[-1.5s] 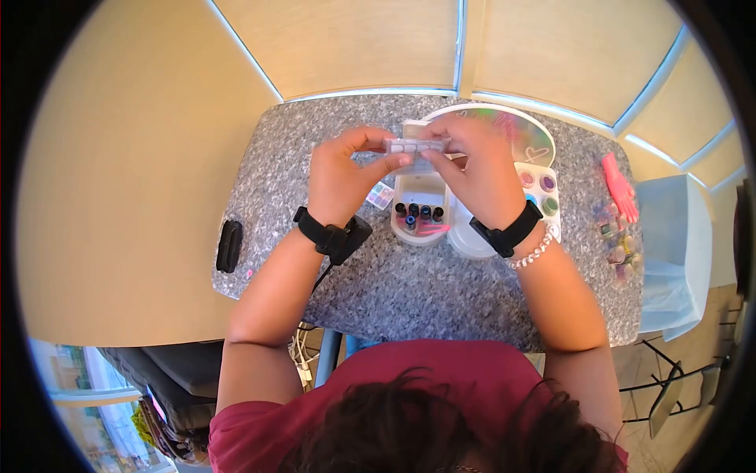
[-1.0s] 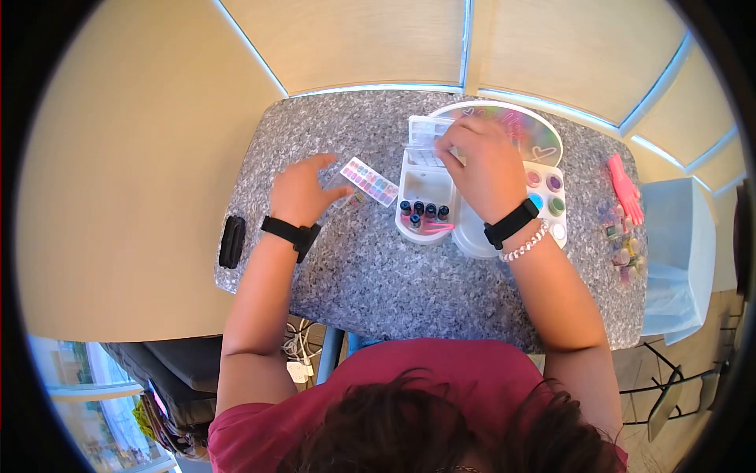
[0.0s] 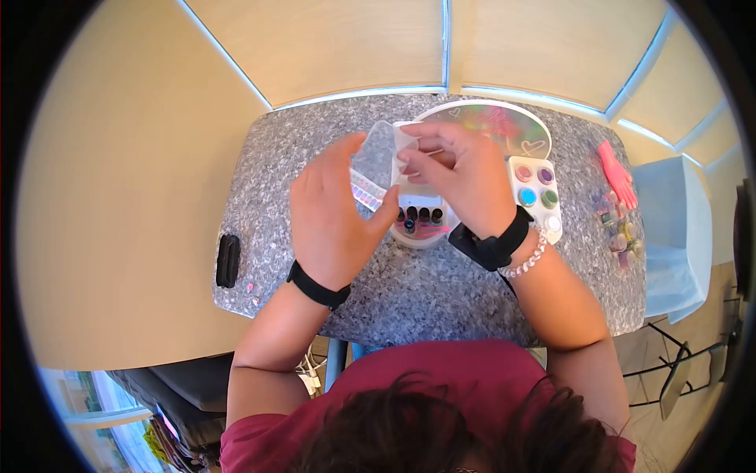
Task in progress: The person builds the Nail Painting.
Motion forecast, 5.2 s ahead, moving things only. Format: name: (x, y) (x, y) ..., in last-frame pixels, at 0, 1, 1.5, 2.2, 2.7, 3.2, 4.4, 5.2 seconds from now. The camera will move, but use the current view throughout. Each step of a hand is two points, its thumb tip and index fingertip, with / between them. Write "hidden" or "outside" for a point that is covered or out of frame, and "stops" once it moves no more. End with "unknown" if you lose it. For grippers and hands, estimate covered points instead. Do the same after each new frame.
transparent plastic sheet: (377, 154) (417, 150) (413, 149) (411, 151) (411, 151) hidden hidden hidden
multicolored nail sticker sheet: (367, 192) (364, 189) (365, 195) (385, 142) (436, 160) (418, 157) stops
light green curled sticker strip: (630, 229) (630, 229) (630, 229) (630, 229) (630, 229) (630, 229) (630, 229) (642, 248)
left hand: (385, 188)/(360, 135) (352, 194)/(345, 156) (352, 200)/(352, 163) (362, 155)/(350, 157) (349, 213)/(342, 198) (350, 216)/(343, 205) (397, 175)/(410, 165) (553, 265)/(560, 253)
right hand: (404, 156)/(403, 141) (430, 161)/(425, 150) (429, 162)/(424, 149) (425, 168)/(430, 154) (439, 157)/(440, 151) (437, 162)/(443, 148) (581, 233)/(596, 213) (645, 260)/(645, 256)

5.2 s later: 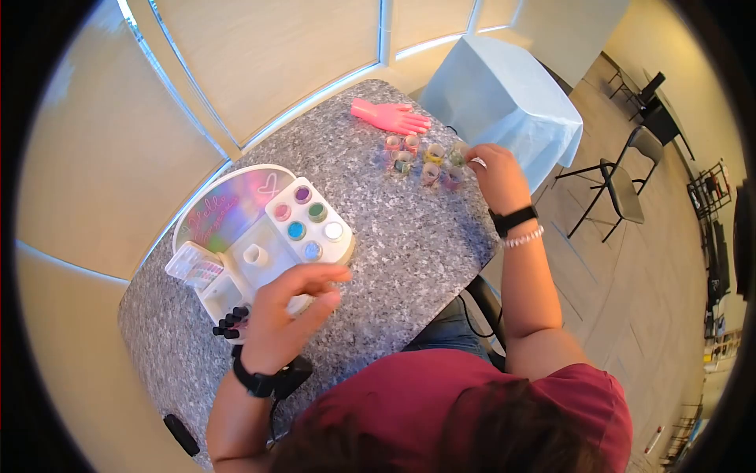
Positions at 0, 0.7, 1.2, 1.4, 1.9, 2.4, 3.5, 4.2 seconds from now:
light green curled sticker strip: (458, 155) (376, 271) (373, 270) (371, 273) (371, 273) hidden (380, 271) (387, 277)
yellow curled sticker strip: (435, 154) (435, 154) (439, 137) (382, 202) (348, 244) (359, 274) (382, 270) (387, 273)
left hand: (328, 287)/(333, 267) (371, 284)/(367, 257) (358, 276)/(353, 254) (357, 270)/(335, 235) (323, 268)/(315, 243) (353, 291)/(342, 263) (367, 290)/(365, 279) (374, 294)/(371, 283)
right hand: (469, 163)/(465, 159) (427, 204)/(418, 195) (431, 140)/(435, 131) (386, 205)/(385, 187) (368, 231)/(365, 229) (351, 272)/(327, 253) (393, 274)/(379, 266) (412, 221)/(410, 202)

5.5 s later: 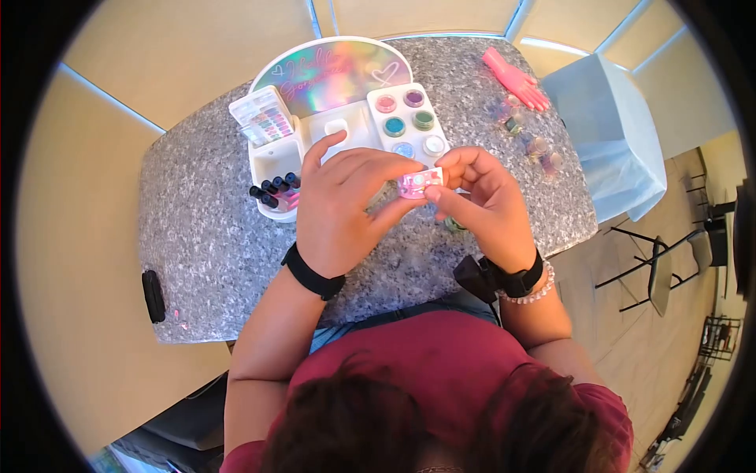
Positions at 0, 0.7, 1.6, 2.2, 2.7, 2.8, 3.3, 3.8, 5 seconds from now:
pink and white curled sticker strip: (421, 183) (405, 192) (484, 198) (469, 214) (465, 222) (466, 220) (461, 217) (459, 220) (458, 224)
left hand: (416, 195)/(413, 166) (402, 205)/(402, 173) (429, 236)/(443, 192) (438, 243)/(449, 217) (437, 244)/(448, 216) (437, 244)/(448, 216) (438, 243)/(447, 217) stops
right hand: (434, 188)/(436, 162) (424, 191)/(399, 151) (482, 204)/(482, 182) (470, 217)/(469, 203) (467, 222)/(471, 216) (468, 220)/(471, 215) (464, 222)/(465, 209) (469, 222)/(460, 206) (463, 225)/(459, 212)

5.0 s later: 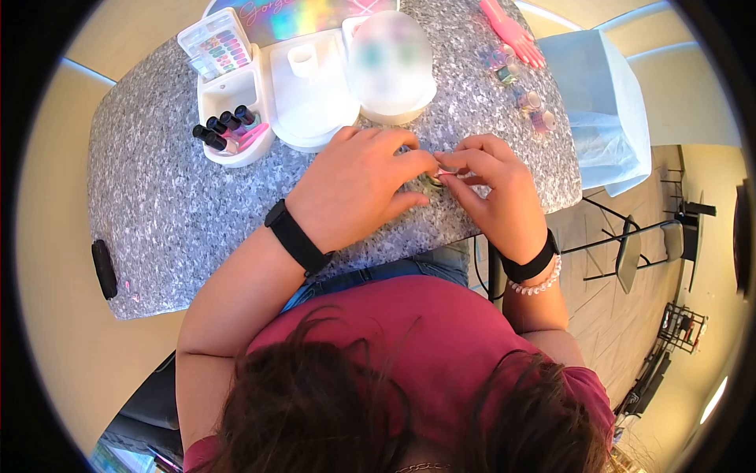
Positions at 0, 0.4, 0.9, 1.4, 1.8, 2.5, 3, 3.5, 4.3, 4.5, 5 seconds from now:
light green curled sticker strip: (435, 177) (420, 170) (406, 160) stops
pink and white curled sticker strip: (442, 173) (428, 164) (411, 153) (411, 153) (411, 153) (411, 153) hidden hidden hidden hidden hidden
pink patterned curled sticker strip: (506, 53) (508, 54) (510, 55) (511, 56) (447, 102) (382, 118) (365, 113) (395, 127) (387, 118) (403, 139) (433, 146)
left hand: (418, 197)/(425, 169) (406, 187)/(407, 155) (396, 164)/(389, 142) (382, 136)/(385, 125) (377, 118)/(394, 80) (361, 103)/(378, 100) (336, 82)/(363, 80) (382, 145)/(382, 118) (370, 115)/(386, 99) (391, 137)/(401, 123) (399, 183)/(396, 148)
right hand: (448, 175)/(445, 158) (450, 167)/(439, 156) (515, 57)/(511, 49) (518, 49)/(516, 46) (464, 70)/(454, 52) (417, 104)/(405, 83) (377, 161)/(374, 144) (413, 155)/(402, 137) (403, 143)/(404, 132) (420, 152)/(416, 130) (431, 150)/(425, 132)

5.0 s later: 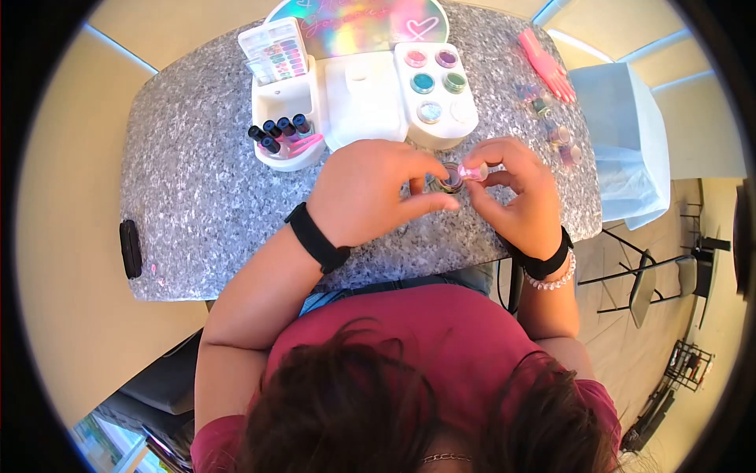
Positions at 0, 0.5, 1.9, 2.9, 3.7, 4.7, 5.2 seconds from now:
light green curled sticker strip: (448, 180) (446, 178) (447, 182) (444, 186) (358, 105) (272, 109) (272, 109)
pink patterned curled sticker strip: (472, 173) (454, 175) (448, 180) (444, 185) hidden hidden hidden
left hand: (441, 204)/(440, 172) (432, 205)/(439, 181) (425, 181)/(426, 172) (428, 194)/(433, 183) (320, 118)/(325, 106) (234, 114)/(231, 115) (384, 94)/(380, 88)
right hand: (472, 176)/(469, 160) (462, 181)/(462, 173) (451, 174)/(455, 161) (466, 185)/(468, 179) (475, 187)/(473, 164) (514, 187)/(518, 165) (573, 163)/(589, 154)

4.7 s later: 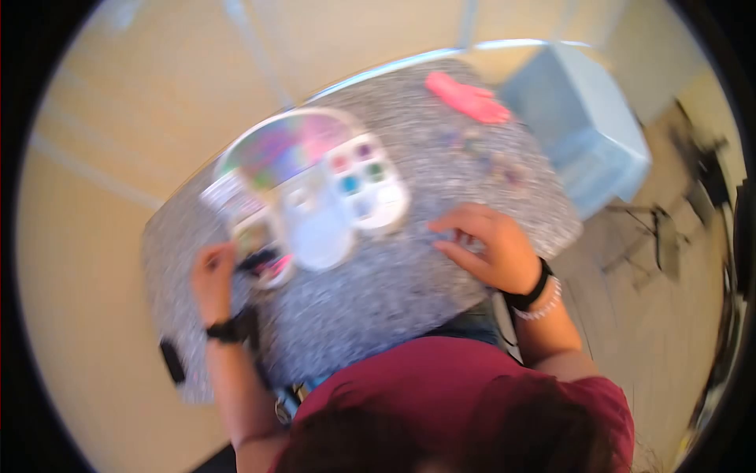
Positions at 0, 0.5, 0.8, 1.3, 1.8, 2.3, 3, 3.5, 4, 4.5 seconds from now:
purple curled sticker strip: (515, 175) (515, 177) (462, 197) (394, 233) (391, 236) (396, 235) (382, 226) (388, 233) (384, 242) (391, 239)
pale patterned curled sticker strip: (501, 167) (501, 167) (501, 167) (501, 167) (501, 167) (498, 170) (398, 229) (399, 238) (395, 248) (400, 243)
left hand: (225, 246)/(224, 247) (300, 226)/(297, 222) (399, 238)/(400, 226) (392, 246)/(388, 230) (383, 242)/(387, 224) (386, 239)/(391, 224) (379, 233)/(379, 220) (384, 241)/(386, 224) (378, 246)/(380, 230) (387, 253)/(385, 239)
right hand: (445, 244)/(440, 225) (518, 181)/(531, 165) (471, 214)/(482, 181) (404, 250)/(413, 199) (406, 257)/(409, 213) (493, 177)/(489, 162) (405, 241)/(399, 225) (390, 256)/(390, 196) (391, 265)/(390, 217) (396, 247)/(406, 195)

